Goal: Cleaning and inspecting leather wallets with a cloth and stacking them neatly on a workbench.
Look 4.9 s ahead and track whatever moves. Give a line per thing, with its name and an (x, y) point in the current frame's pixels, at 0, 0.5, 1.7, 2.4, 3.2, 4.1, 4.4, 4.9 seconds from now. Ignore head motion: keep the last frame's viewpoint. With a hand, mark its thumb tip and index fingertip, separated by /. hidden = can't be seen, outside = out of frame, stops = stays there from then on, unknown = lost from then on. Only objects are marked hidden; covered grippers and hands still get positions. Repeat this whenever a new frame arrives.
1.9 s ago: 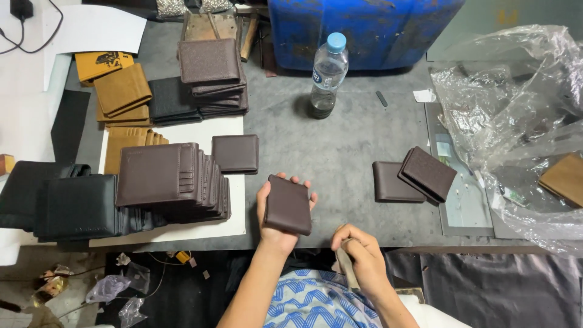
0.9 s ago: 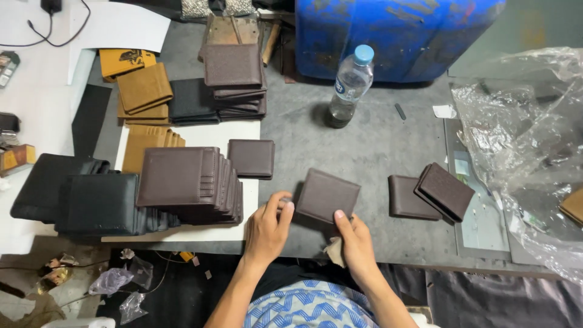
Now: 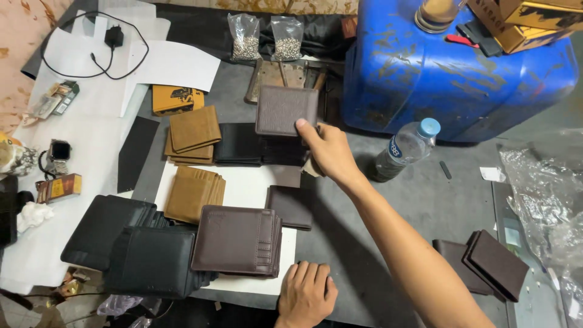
dark brown leather wallet: (496, 265) (496, 265) (474, 267) (371, 274) (365, 281) (348, 274) (344, 279) (379, 318)
small beige cloth: (312, 167) (329, 204) outside (455, 316) (404, 279) hidden hidden hidden
left hand: (329, 278)/(325, 275) (327, 275)/(323, 276) (407, 290)/(413, 278) (352, 273)/(377, 250) (349, 278)/(367, 260) (338, 264)/(372, 246) (331, 267)/(364, 239) outside/(387, 279)
right hand: (300, 126)/(314, 154) (320, 180)/(335, 201) (500, 307)/(506, 322) outside/(379, 302) (388, 280)/(410, 247) outside/(341, 312) outside outside/(383, 289)

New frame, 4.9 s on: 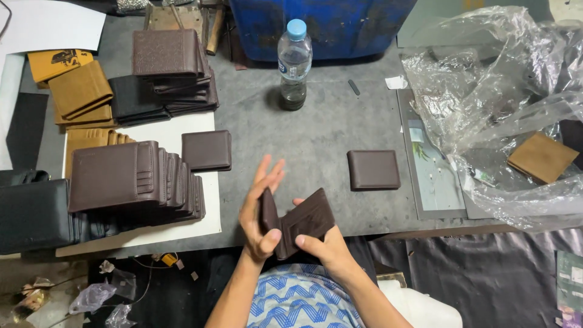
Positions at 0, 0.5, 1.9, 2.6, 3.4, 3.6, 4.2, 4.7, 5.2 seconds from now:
dark brown leather wallet: (293, 223) (300, 189) (295, 179) (298, 180) (304, 183) (292, 181) (301, 182) stops
small beige cloth: hidden (324, 233) (284, 168) (286, 170) (293, 181) (259, 185) (295, 174) (354, 160) (333, 182)
left hand: (280, 228)/(272, 175) (275, 191)/(289, 189) (263, 194)/(255, 169) (263, 193)/(241, 169) (265, 194)/(254, 170) (264, 196)/(252, 171) stops
right hand: (299, 236)/(300, 201) (318, 205)/(332, 221) (294, 176)/(293, 170) (296, 180)/(291, 179) (295, 193)/(290, 187) (275, 186)/(268, 181) (305, 179)/(301, 175) (363, 168)/(360, 161) (338, 191)/(338, 187)

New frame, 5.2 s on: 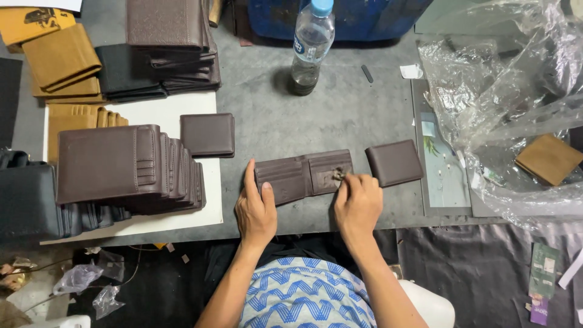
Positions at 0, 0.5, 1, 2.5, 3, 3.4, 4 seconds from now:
dark brown leather wallet: (305, 176) (306, 178) (308, 176) (285, 201) (278, 198) stops
small beige cloth: (339, 175) (344, 181) hidden (307, 211) (292, 171) (295, 164) (291, 146)
left hand: (265, 187)/(252, 162) (265, 186)/(252, 161) (262, 185)/(252, 156) (258, 153)/(262, 154) (280, 149)/(275, 148) (275, 148)/(273, 148) (274, 147)/(272, 147)
right hand: (343, 184)/(343, 180) (348, 188)/(347, 184) (276, 199)/(275, 199) (324, 197)/(317, 194) (295, 184)/(294, 178) (293, 174)/(297, 172) (293, 162)/(299, 165)

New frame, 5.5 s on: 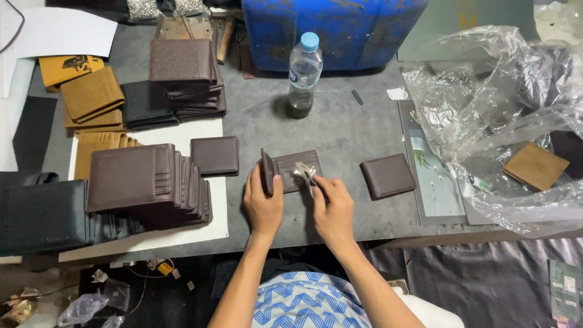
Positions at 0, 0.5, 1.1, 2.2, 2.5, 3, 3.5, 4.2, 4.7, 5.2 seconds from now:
dark brown leather wallet: (290, 173) (288, 173) (290, 176) (308, 179) (308, 177) (306, 177) (307, 179) (309, 177) stops
small beige cloth: (305, 173) (305, 178) (305, 183) (343, 182) (295, 166) (301, 172) (311, 169) (285, 162) (381, 229) (330, 208)
left hand: (274, 176)/(257, 164) (271, 178)/(264, 166) (271, 180)/(267, 171) (296, 187)/(291, 168) (292, 185)/(289, 165) (277, 183)/(281, 160) (279, 184)/(279, 158) (278, 182)/(274, 158) (319, 207)/(307, 160) (301, 197)/(284, 156)
right hand: (315, 189)/(312, 178) (286, 196)/(279, 181) (317, 190)/(313, 179) (352, 190)/(346, 178) (291, 200)/(288, 174) (306, 201)/(301, 179) (306, 200)/(308, 176) (293, 195)/(284, 174) (383, 220)/(373, 220) (339, 194)/(344, 178)

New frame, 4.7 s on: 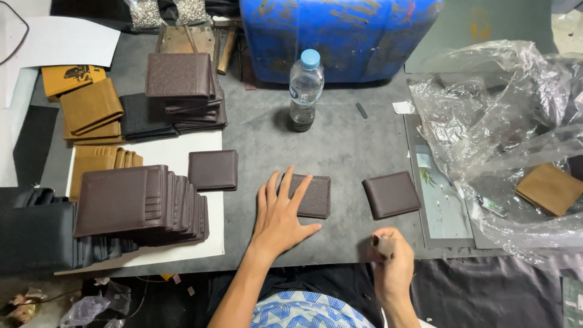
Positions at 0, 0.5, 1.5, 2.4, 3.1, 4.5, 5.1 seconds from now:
dark brown leather wallet: (307, 196) (309, 195) (279, 210) (278, 224) (255, 223) (229, 228) (241, 215)
small beige cloth: (383, 249) (329, 226) (278, 216) (283, 209) (260, 237) (232, 244) (245, 231)
left hand: (318, 223)/(306, 175) (297, 218)/(281, 172) (249, 202)/(282, 186) (255, 222)/(275, 198) (246, 238)/(251, 194) (218, 254)/(220, 203) (229, 237)/(230, 191)
right hand: (384, 240)/(374, 239) (339, 212)/(345, 194) (278, 255)/(277, 218) (291, 239)/(286, 216) (311, 182)/(332, 156) (293, 237)/(316, 207) (236, 320)/(235, 315)

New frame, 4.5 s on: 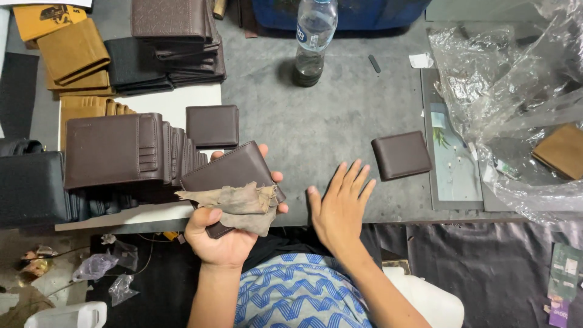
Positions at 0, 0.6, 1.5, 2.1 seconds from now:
dark brown leather wallet: (231, 187) (244, 174) (281, 180) (296, 175)
small beige cloth: (235, 204) (248, 191) (281, 182) (323, 141)
left hand: (220, 213)/(220, 160) (231, 197)/(231, 148) (252, 173)/(280, 151) (284, 175)/(283, 166)
right hand: (297, 200)/(322, 170) (239, 280)/(239, 275) (261, 234)/(265, 181) (327, 170)/(318, 151)

